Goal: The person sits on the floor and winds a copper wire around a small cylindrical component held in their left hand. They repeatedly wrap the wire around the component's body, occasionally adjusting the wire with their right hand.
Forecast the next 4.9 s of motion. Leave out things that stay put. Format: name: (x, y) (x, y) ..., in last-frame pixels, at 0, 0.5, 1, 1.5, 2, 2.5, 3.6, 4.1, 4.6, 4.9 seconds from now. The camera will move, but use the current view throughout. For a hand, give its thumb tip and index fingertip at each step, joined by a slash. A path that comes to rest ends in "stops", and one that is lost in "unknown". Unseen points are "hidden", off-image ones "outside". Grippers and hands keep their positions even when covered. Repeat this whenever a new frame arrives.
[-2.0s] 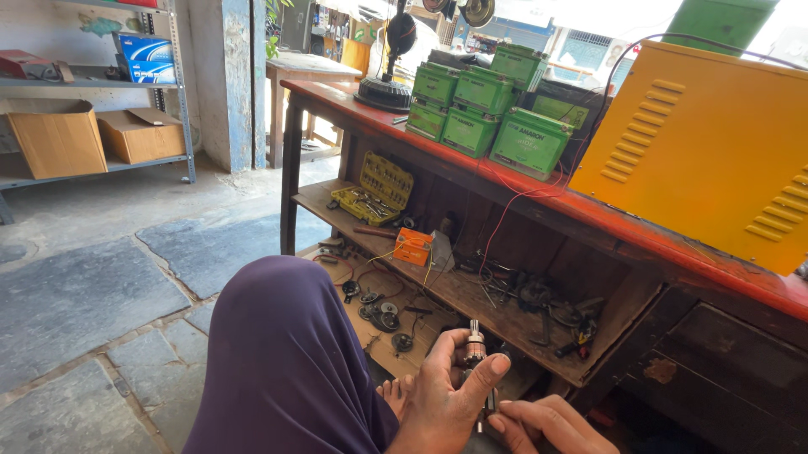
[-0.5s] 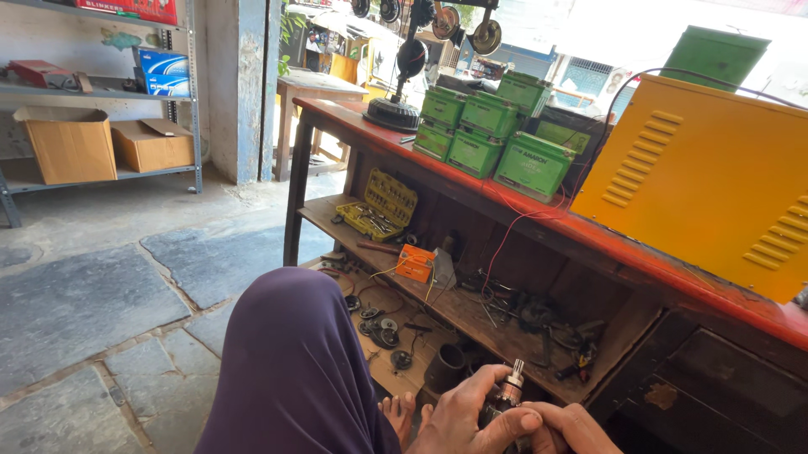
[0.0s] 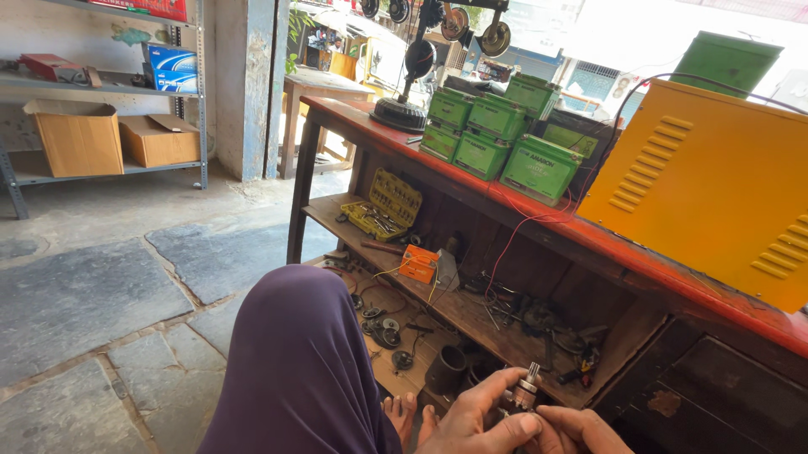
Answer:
small cylindrical motor armature with copper windings: (519, 401) (509, 411) (508, 417) (511, 428) (508, 437) (496, 422) (492, 382) (485, 372) (488, 383) (501, 409)
left hand: (530, 417)/(532, 380) (510, 417)/(527, 392) (505, 421)/(529, 403) (497, 419)/(531, 411) (498, 389)/(528, 396) (481, 374)/(514, 379) (505, 382)/(500, 337) (509, 379)/(478, 335) (510, 384)/(498, 362) (518, 389)/(503, 414)
right hand: (540, 414)/(546, 408) (528, 418)/(533, 410) (530, 425)/(539, 418) (536, 438)/(542, 429) (534, 449)/(538, 435) (511, 449)/(521, 435) (505, 435)/(512, 429) unknown

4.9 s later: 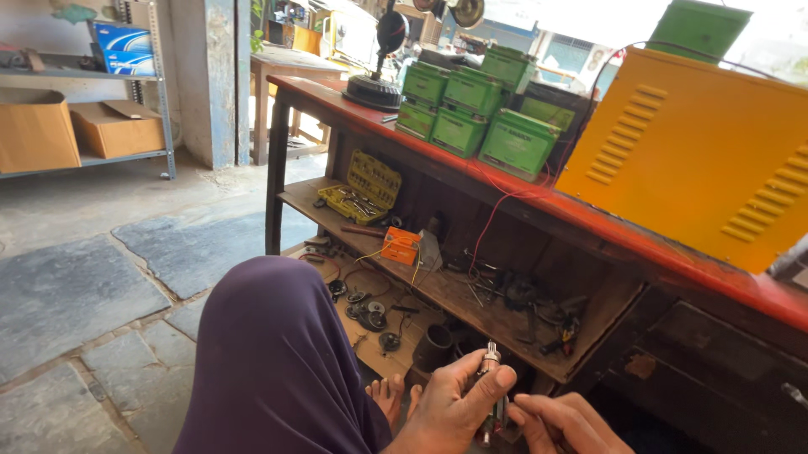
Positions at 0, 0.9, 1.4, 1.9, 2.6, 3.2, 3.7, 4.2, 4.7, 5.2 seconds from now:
small cylindrical motor armature with copper windings: (490, 388) (503, 412) (502, 414) (506, 415) (505, 423) (505, 417) (509, 418) (509, 398) (517, 398) (492, 395)
left hand: (506, 367)/(491, 393) (499, 365)/(521, 397) (491, 362)/(520, 394) (494, 360)/(526, 395) (496, 376)/(521, 404) (490, 360)/(528, 392) (497, 366)/(529, 393) (515, 381)/(521, 361) (515, 386)/(525, 354) (496, 397)/(511, 373)
right hand: (519, 409)/(527, 397) (537, 434)/(549, 410) outside/(536, 442) outside/(533, 439) outside/(546, 429) (549, 453)/(553, 441) (546, 424)/(558, 412) (535, 402)/(542, 390) (538, 393)/(547, 386) (516, 405)/(520, 398)

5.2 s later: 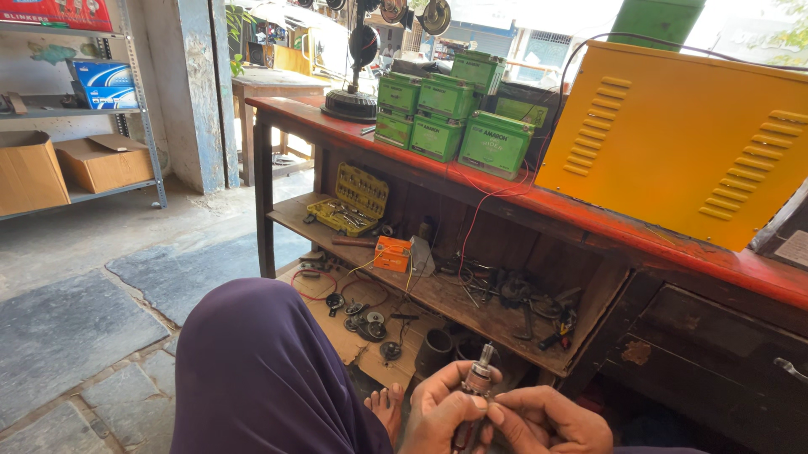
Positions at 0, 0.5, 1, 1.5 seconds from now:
small cylindrical motor armature with copper windings: (473, 399) (467, 405) (462, 422) (459, 421)
left hand: (476, 400)/(492, 374) (459, 394)/(488, 391) (446, 396)/(480, 405) (446, 383)/(481, 391)
right hand: (499, 406)/(502, 399) (498, 409)/(498, 401) (497, 427)/(498, 414) (494, 425)/(496, 413)

